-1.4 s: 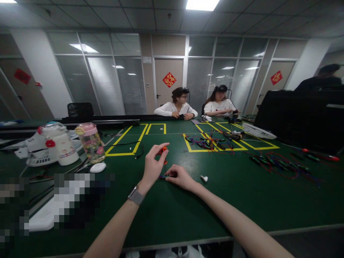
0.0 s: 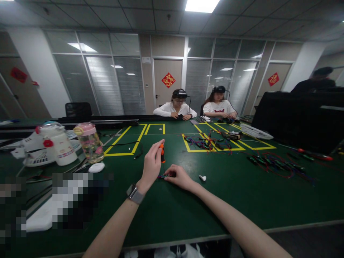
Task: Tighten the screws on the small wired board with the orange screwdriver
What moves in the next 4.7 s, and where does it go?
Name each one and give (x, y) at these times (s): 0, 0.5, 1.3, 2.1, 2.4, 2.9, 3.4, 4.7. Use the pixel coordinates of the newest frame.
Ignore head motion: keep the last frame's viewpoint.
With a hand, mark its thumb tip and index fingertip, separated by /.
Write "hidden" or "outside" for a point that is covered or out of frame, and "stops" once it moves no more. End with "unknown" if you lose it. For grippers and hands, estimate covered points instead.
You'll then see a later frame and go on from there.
right hand: (166, 179)/(164, 176) (166, 179)/(164, 176) (166, 179)/(164, 176) (166, 179)/(164, 176) (175, 174)/(171, 169) (203, 178)/(204, 177) (203, 177)/(201, 178) (205, 174)/(201, 172)

